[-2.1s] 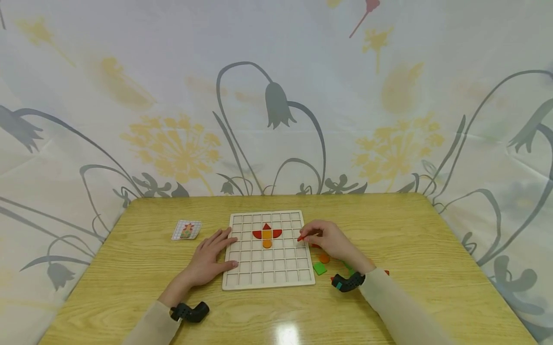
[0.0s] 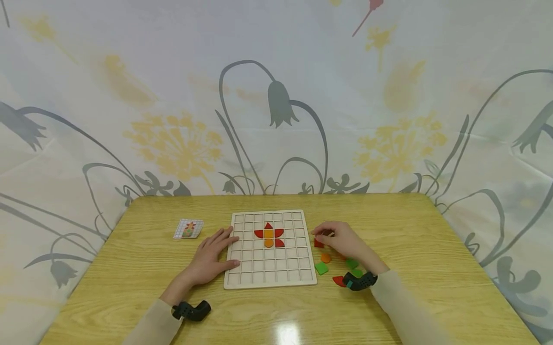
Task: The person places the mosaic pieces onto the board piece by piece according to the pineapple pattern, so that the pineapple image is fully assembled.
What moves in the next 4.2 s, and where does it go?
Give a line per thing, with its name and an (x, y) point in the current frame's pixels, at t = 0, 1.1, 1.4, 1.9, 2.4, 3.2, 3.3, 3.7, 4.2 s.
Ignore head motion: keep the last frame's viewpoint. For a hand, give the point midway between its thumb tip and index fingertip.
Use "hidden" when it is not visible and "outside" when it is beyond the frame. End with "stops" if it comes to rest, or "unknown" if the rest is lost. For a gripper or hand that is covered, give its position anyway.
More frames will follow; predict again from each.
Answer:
red quarter-circle piece: hidden (384, 274) (386, 274) (374, 255) (324, 242) (287, 243) (284, 243) (273, 239) (258, 242)
right hand: (316, 236) (384, 272) (387, 273) (372, 253) (325, 243) (290, 245) (287, 246) (276, 242) (260, 246)

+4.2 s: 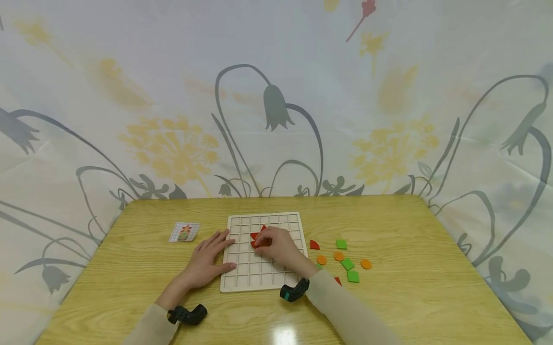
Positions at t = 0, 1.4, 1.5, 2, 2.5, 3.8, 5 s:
green square piece: (341, 244) (341, 244) (341, 244) (341, 244) hidden (341, 244) (337, 231)
right hand: (257, 249) (254, 247) (254, 247) (266, 234) (314, 228) (343, 243) (337, 231)

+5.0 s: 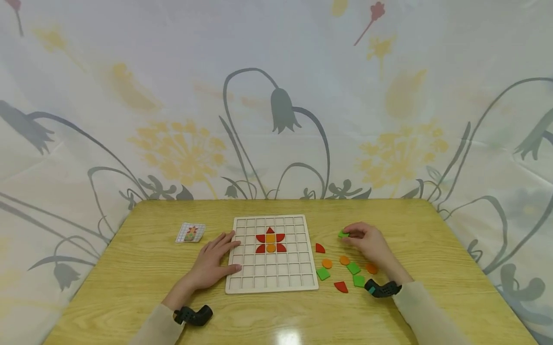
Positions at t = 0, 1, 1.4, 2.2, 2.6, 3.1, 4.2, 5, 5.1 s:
green square piece: (343, 235) (272, 258) stops
orange round piece: (372, 268) (372, 268) (372, 268) (372, 268) (372, 268) hidden (372, 268) (373, 250) (369, 245)
right hand: (343, 235) (275, 260) (273, 263) (275, 259) (295, 250) (350, 248) (369, 265) (372, 247) (370, 241)

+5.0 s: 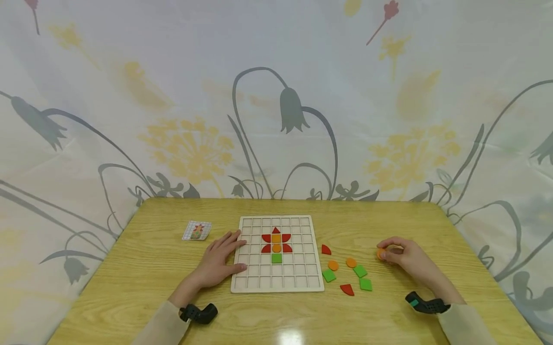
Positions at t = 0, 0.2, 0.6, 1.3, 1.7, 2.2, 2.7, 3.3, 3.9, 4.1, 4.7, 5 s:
orange round piece: (380, 253) (376, 248) (356, 242) (303, 255) (289, 259) stops
right hand: (379, 250) (377, 244) (357, 243) (305, 255) (290, 261) (289, 259) (291, 258) (333, 246) (347, 258) stops

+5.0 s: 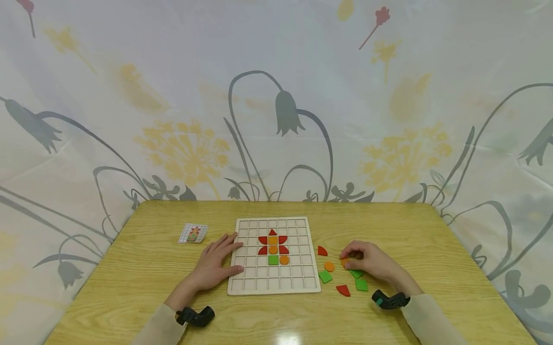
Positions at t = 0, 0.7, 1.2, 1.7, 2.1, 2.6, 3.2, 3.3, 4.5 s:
orange round piece: (345, 262) (348, 252) (334, 250) (293, 257) (271, 259) (264, 261) stops
right hand: (343, 260) (346, 251) (332, 250) (295, 257) (273, 261) (265, 264) (265, 262) (265, 262) (281, 248)

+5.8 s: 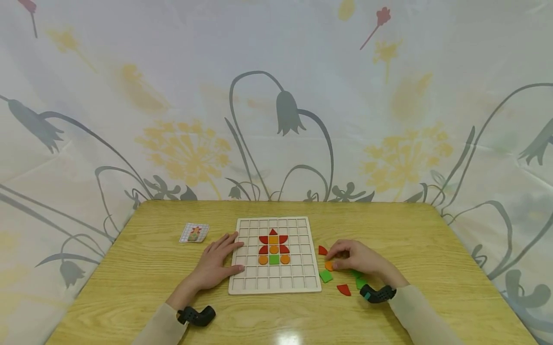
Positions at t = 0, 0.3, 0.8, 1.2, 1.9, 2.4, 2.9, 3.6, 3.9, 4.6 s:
orange round piece: (330, 265) (330, 266) (330, 267) (331, 266) (334, 257) (335, 251) (320, 251) (278, 271) stops
right hand: (330, 261) (329, 263) (330, 264) (332, 263) (332, 258) (332, 251) (319, 250) (279, 272) (278, 272) (282, 265)

